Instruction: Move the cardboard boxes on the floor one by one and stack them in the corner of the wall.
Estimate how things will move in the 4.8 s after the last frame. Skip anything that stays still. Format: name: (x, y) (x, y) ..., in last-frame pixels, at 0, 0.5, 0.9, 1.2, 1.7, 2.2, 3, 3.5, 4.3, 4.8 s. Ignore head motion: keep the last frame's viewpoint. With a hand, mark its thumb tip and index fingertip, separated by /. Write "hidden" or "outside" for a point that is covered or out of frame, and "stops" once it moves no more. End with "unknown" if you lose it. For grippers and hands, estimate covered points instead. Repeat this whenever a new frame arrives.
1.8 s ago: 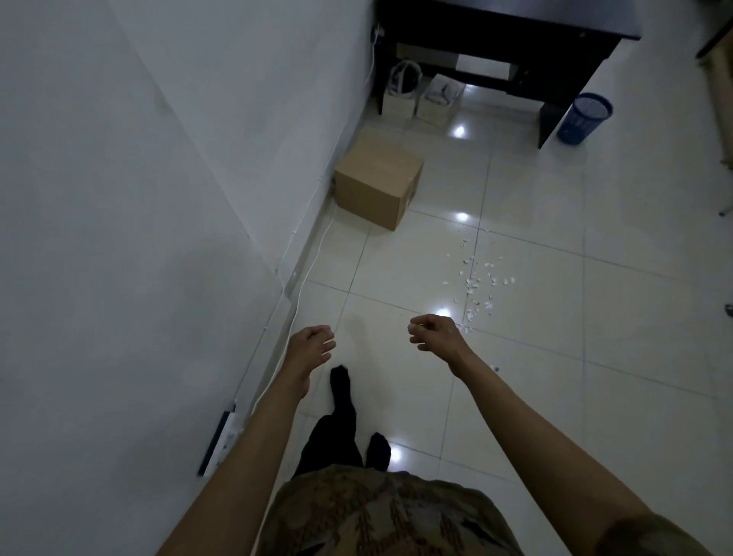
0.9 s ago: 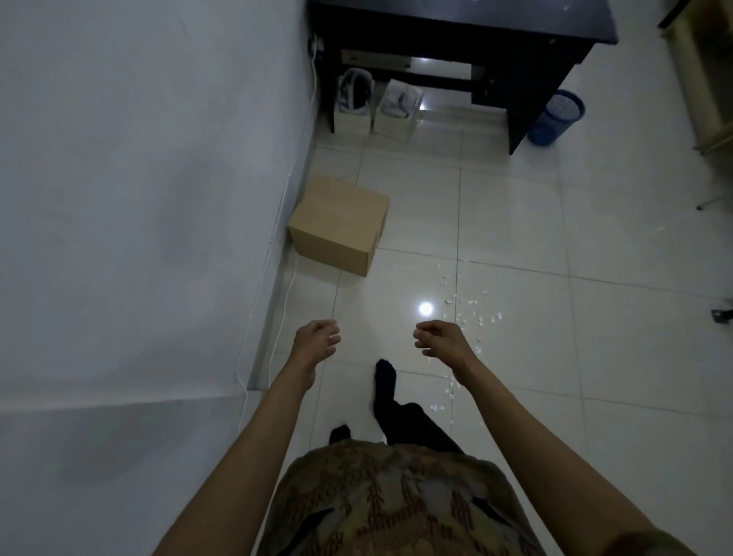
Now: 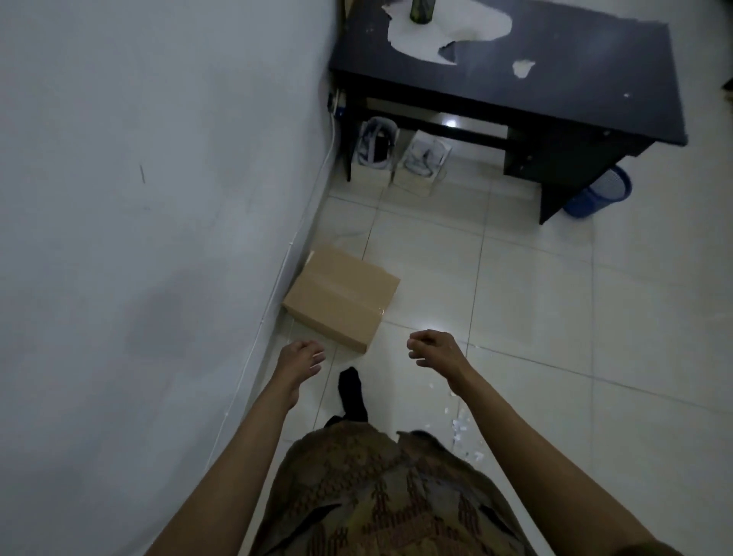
taped brown cardboard box: (341, 297) (341, 297) (341, 297) (341, 297) (340, 293) (347, 297) (339, 235) (316, 265) (337, 430) outside
left hand: (319, 344)/(320, 344) (328, 287)/(329, 290) (333, 276)/(335, 282) (329, 277)/(331, 278) (298, 288)/(281, 294) (303, 289)/(291, 296) (287, 260)/(260, 269) (299, 309)/(279, 313) (421, 509)/(409, 543) outside
right hand: (409, 340)/(410, 339) (411, 271)/(411, 273) (404, 241)/(405, 244) (393, 246)/(395, 250) (378, 270)/(392, 268) (379, 271)/(390, 272) (369, 157)/(388, 154) (327, 178)/(333, 178) (275, 386)/(253, 361) outside

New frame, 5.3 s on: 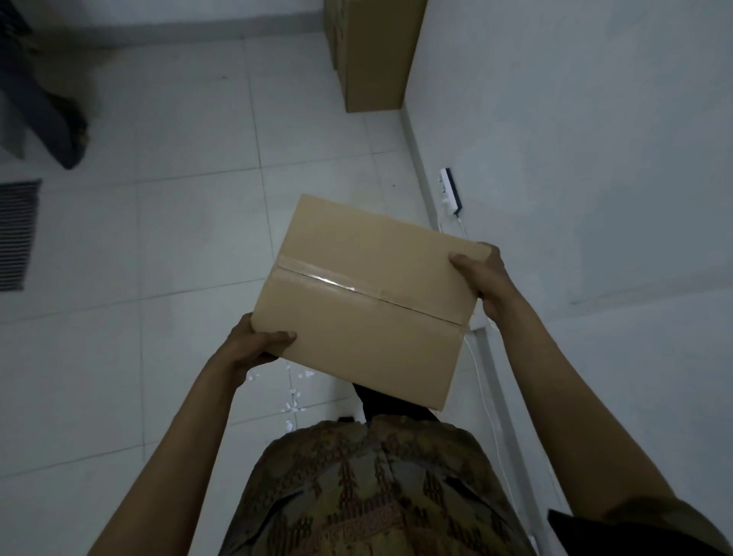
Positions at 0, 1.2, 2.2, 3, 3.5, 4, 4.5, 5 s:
taped brown cardboard box: (369, 298) (274, 59) outside outside outside outside outside outside
left hand: (295, 335)/(276, 316) (205, 78)/(193, 77) outside outside outside outside outside outside
right hand: (450, 252)/(468, 246) (344, 14)/(370, 21) outside outside outside outside outside outside

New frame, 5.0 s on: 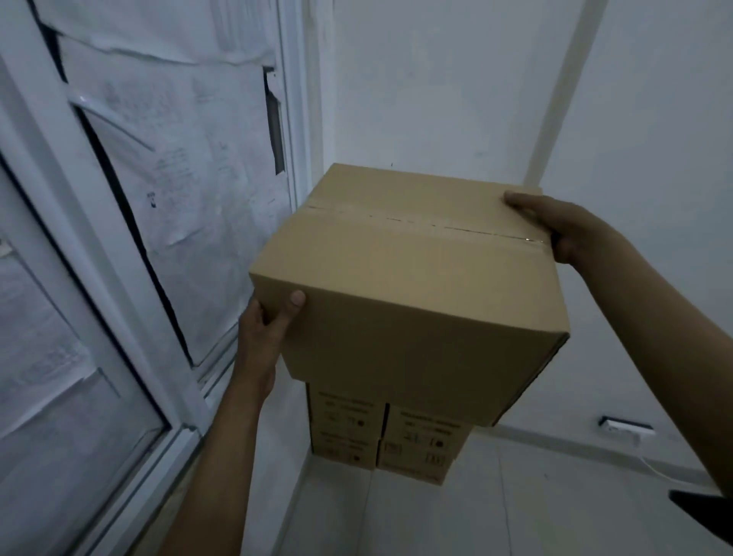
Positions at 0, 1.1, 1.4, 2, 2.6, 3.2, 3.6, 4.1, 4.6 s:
taped brown cardboard box: (409, 289) (394, 206) (390, 198) (387, 190) (350, 177) (356, 177) (358, 180) (353, 175) (353, 175)
left hand: (300, 291)/(292, 282) (310, 150)/(300, 158) (317, 156)/(304, 165) (352, 186)/(300, 190) (333, 202)/(276, 187) (318, 223)/(303, 209) (310, 227)/(301, 217) (320, 293)/(317, 287) (408, 327)/(411, 323)
right hand: (501, 197)/(496, 212) (477, 230)/(480, 180) (462, 220)/(467, 178) (452, 198)/(454, 199) (392, 194)/(411, 181) (391, 206)/(402, 184) (385, 241)/(401, 216) (404, 260)/(424, 242) (473, 319)/(478, 309)

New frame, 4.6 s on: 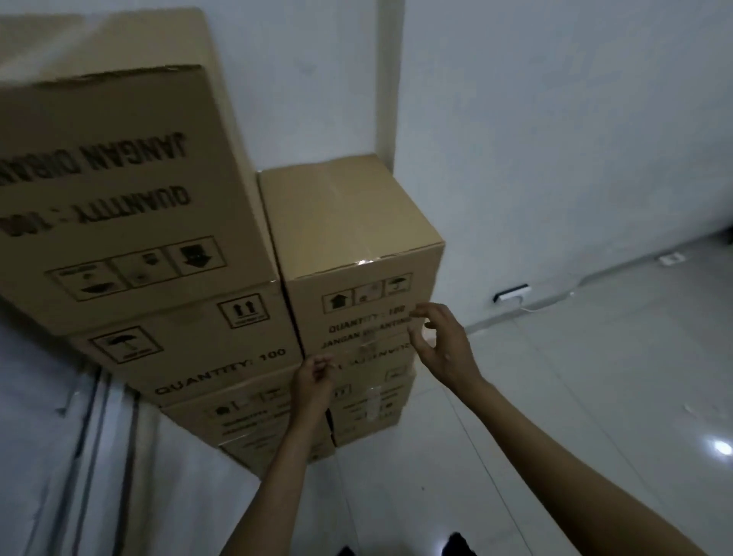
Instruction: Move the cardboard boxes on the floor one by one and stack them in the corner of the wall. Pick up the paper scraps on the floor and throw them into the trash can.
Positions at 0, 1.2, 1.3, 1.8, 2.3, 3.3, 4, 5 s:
left hand: (333, 366)/(335, 361) (670, 333)/(677, 327) (700, 328)/(706, 322) outside outside outside outside outside
right hand: (413, 329)/(412, 313) outside outside outside outside outside outside outside

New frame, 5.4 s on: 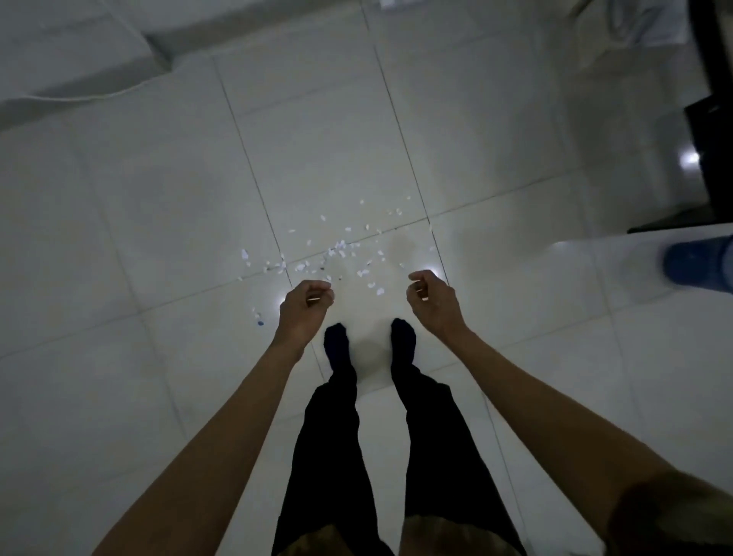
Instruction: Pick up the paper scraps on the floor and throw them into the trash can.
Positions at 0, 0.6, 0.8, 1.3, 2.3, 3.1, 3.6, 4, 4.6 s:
bunch of white paper scraps: (338, 252) (338, 252) (338, 252) (338, 252) (338, 252) (338, 252) (338, 252) (338, 252) (355, 256)
left hand: (330, 296)/(332, 288) (347, 279)/(347, 274) (356, 279)/(355, 271) (374, 253)/(373, 250) (363, 241)/(356, 216) (378, 242)/(379, 233) (395, 229)/(394, 207) (400, 229)/(402, 212) (351, 265)/(353, 256)
right hand: (414, 290)/(411, 283) (390, 271)/(392, 266) (387, 278)/(390, 267) (376, 255)/(375, 247) (397, 220)/(412, 202) (419, 238)/(425, 230) (392, 264)/(402, 246) (398, 266)/(416, 247) (359, 254)/(364, 237)

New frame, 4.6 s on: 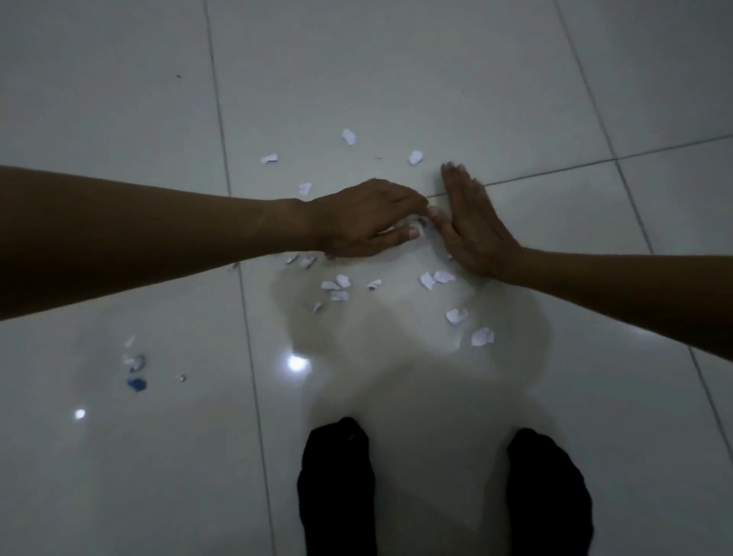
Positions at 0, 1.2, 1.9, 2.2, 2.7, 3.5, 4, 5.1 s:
bunch of white paper scraps: (417, 232) (367, 208) (333, 224) (346, 223) (342, 234) (378, 240) (362, 202) (261, 209)
left hand: (417, 228)/(421, 211) (304, 303)/(280, 255) (222, 333)/(152, 316) (228, 316)/(163, 307) (362, 290)/(308, 224) (398, 289)/(385, 210) (372, 208)/(368, 207) (265, 184)/(255, 228)
right hand: (434, 213)/(449, 175) (375, 192)/(384, 138) (330, 233)/(343, 185) (365, 220)/(385, 178) (344, 144)/(355, 109) (466, 152)/(460, 155) (471, 158)/(465, 165) (397, 210)/(391, 189)

